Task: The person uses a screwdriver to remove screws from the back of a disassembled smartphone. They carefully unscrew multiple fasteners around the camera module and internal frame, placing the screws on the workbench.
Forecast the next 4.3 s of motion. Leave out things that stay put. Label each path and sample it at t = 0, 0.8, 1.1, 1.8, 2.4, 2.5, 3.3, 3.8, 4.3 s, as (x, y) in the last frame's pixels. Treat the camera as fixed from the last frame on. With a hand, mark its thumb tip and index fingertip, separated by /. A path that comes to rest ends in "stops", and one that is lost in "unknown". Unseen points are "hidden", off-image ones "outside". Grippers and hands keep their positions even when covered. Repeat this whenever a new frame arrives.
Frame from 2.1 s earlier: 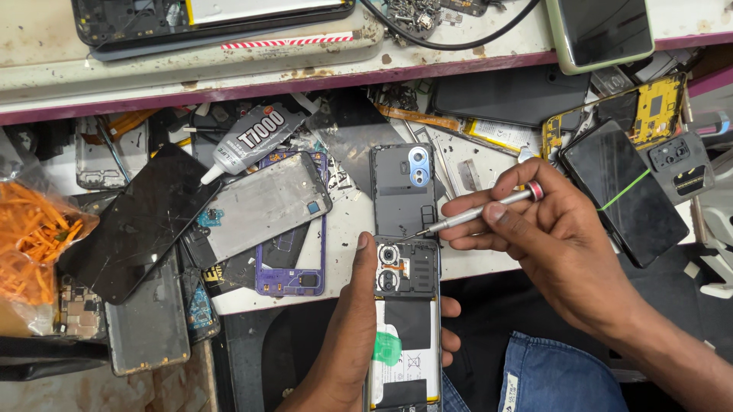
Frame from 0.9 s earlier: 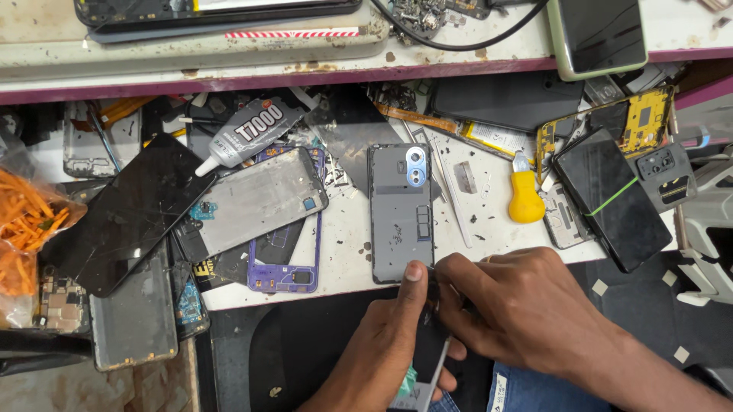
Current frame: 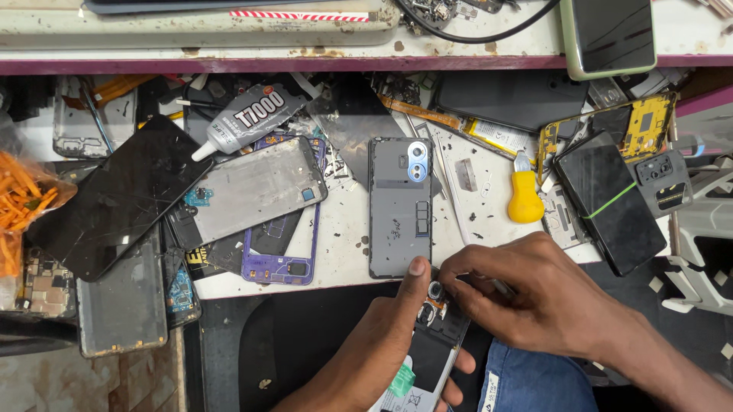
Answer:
left hand: (410, 260)/(456, 318) (410, 260)/(461, 313) (409, 258)/(458, 302) (408, 255)/(452, 296) (403, 254)/(452, 298) (403, 254)/(452, 298) (411, 260)/(453, 327) (415, 263)/(450, 329) (423, 270)/(456, 329)
right hand: (461, 294)/(450, 282) (455, 287)/(445, 273) (456, 287)/(442, 270) (455, 285)/(437, 271) (458, 288)/(441, 275) (457, 288)/(441, 273) (454, 288)/(443, 270) (456, 287)/(448, 272) (457, 287)/(451, 278)

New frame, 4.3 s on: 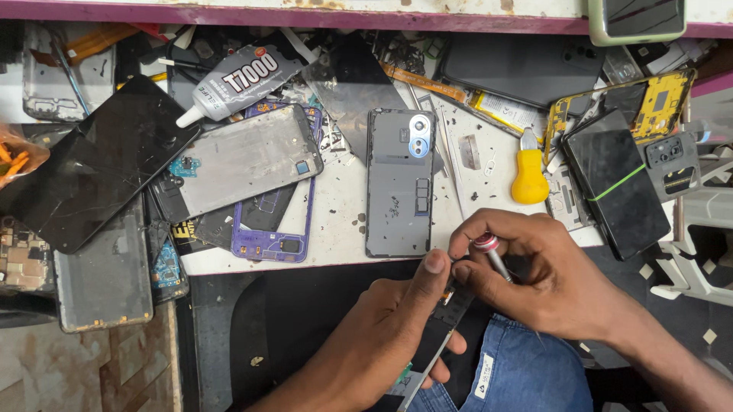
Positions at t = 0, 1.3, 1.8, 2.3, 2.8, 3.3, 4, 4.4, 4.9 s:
opened smartphone with exposed battery and green sticker: (428, 343) (416, 339) (417, 342) (417, 341) (416, 340) (415, 338) (412, 340) (417, 342) (426, 351)
silver precision screwdriver with red-banded cap: (503, 271) (551, 246) (556, 248) (551, 263) (531, 279) (517, 266) (500, 250) (500, 219) (453, 222)
left hand: (431, 257)/(458, 315) (406, 237)/(457, 284) (412, 238)/(462, 295) (406, 237)/(457, 288) (394, 240)/(455, 297) (394, 238)/(458, 297) (387, 245)/(448, 291) (387, 249)/(449, 296) (402, 259)/(450, 312)
right hand: (464, 274)/(457, 265) (529, 250)/(595, 205) (541, 244)/(608, 198) (528, 270)/(581, 228) (481, 288)/(500, 243) (497, 287)/(503, 247) (475, 257)/(525, 237) (497, 227)/(522, 212) (455, 233)/(465, 228)

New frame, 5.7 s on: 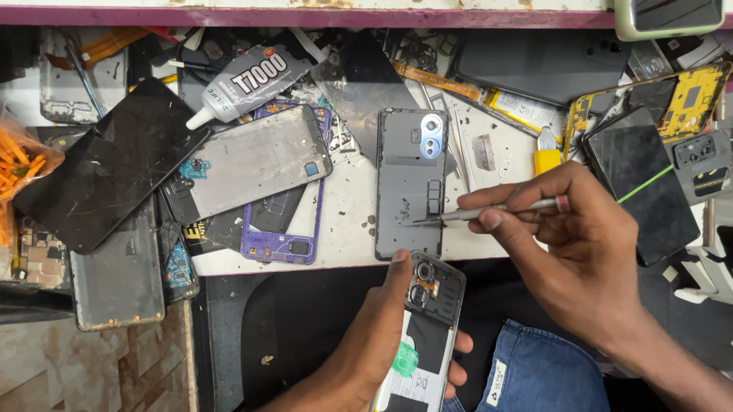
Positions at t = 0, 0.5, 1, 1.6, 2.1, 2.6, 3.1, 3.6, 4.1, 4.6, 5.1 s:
opened smartphone with exposed battery and green sticker: (424, 343) (427, 349) (422, 344) (414, 334) (416, 330) (414, 326) (397, 310) (400, 309) (400, 309) (398, 311) (388, 310)
silver precision screwdriver with red-banded cap: (493, 211) (479, 226) (491, 216) (516, 215) (512, 242) (534, 232) (521, 219) (506, 227) (502, 225) (511, 217) (489, 221)
left hand: (397, 250)/(453, 297) (403, 257)/(457, 306) (399, 252)/(452, 302) (380, 244)/(450, 288) (375, 237)/(458, 271) (371, 236)/(453, 272) (328, 225)/(423, 240) (334, 219)/(427, 233) (335, 217)/(425, 233) (328, 220)/(420, 232) (314, 221)/(401, 240)
right hand: (493, 214)/(513, 205) (469, 232)/(483, 226) (488, 218)/(501, 206) (513, 216)/(531, 199) (516, 243)/(528, 224) (536, 232)/(555, 213) (519, 216)/(537, 202) (496, 233)/(511, 215) (496, 229)/(514, 212) (506, 222)/(524, 202) (487, 228)/(499, 221)

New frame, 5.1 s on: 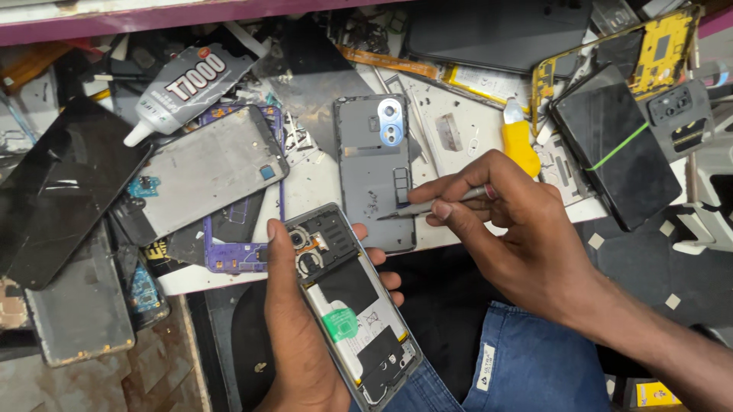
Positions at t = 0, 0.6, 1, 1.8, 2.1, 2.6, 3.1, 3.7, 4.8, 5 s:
opened smartphone with exposed battery and green sticker: (353, 307) (364, 308) (362, 307) (376, 323) stops
silver precision screwdriver with red-banded cap: (441, 204) (431, 200) (446, 192) (443, 211) (442, 209) (442, 211) (442, 211) (445, 212) (446, 255) (439, 252)
left hand: (264, 228)/(362, 235) (280, 221)/(376, 235) (277, 230)/(375, 236) (302, 237)/(416, 251) (302, 236)/(417, 248) (301, 238)/(414, 249) (301, 237)/(414, 250) (304, 238)/(414, 253) (331, 238)/(415, 276) (330, 239)/(411, 271)
right hand: (441, 211)/(451, 202) (440, 203)/(442, 196) (456, 190)/(461, 179) (463, 194)/(452, 181) (463, 192)/(450, 179) (461, 196)/(454, 183) (463, 192)/(454, 182) (462, 197)/(459, 180) (422, 272)/(447, 221) (425, 274)/(441, 224)

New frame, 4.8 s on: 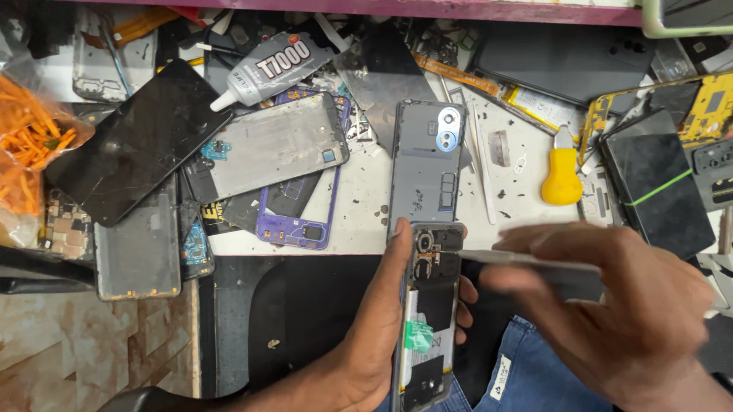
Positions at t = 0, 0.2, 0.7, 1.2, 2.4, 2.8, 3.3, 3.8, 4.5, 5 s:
opened smartphone with exposed battery and green sticker: (429, 318) (428, 320) (436, 323) (433, 324) (430, 330) (428, 327) (430, 326) (438, 327) (440, 326) (443, 332)
silver precision screwdriver with red-banded cap: (527, 260) (522, 255) (531, 260) (529, 249) (495, 202) (490, 202) (534, 208) (514, 212) (512, 213) (524, 247)
left hand: (394, 226)/(468, 277) (393, 226)/(466, 272) (395, 226)/(480, 268) (391, 229)/(470, 258) (386, 237)/(457, 263) (383, 236)/(456, 261) (380, 231)/(460, 262) (392, 230)/(472, 266) (392, 228)/(473, 271) (406, 238)/(475, 279)
right hand: (492, 273)/(538, 226) (500, 275)/(533, 228) (487, 276)/(528, 232) (494, 251)/(546, 225) (507, 212)/(511, 202) (501, 209)/(505, 202) (540, 203)/(543, 191) (529, 204)/(525, 194) (526, 206)/(525, 191) (517, 251)/(542, 229)

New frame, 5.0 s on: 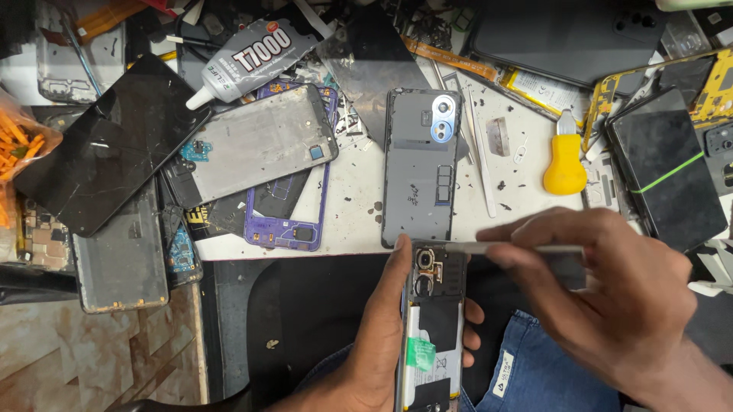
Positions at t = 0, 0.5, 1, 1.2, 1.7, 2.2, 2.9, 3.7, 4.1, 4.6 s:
silver precision screwdriver with red-banded cap: (513, 248) (510, 244) (510, 259) (509, 238) (503, 239) (481, 210) (504, 205) (508, 231) (507, 229) (504, 248)
left hand: (395, 239)/(467, 277) (402, 245)/(474, 280) (402, 243)/(472, 283) (401, 247)/(471, 277) (407, 250)/(471, 280) (403, 245)/(470, 279) (393, 240)/(463, 274) (388, 233)/(468, 270) (391, 230)/(469, 267) (398, 237)/(469, 287)
right hand: (506, 252)/(530, 230) (474, 274)/(512, 231) (484, 280)/(492, 242) (499, 272)/(515, 237) (492, 260)/(506, 226) (493, 218)/(499, 210) (512, 209)/(525, 200) (518, 231)/(525, 217) (514, 232)/(517, 216) (484, 283)/(505, 230)

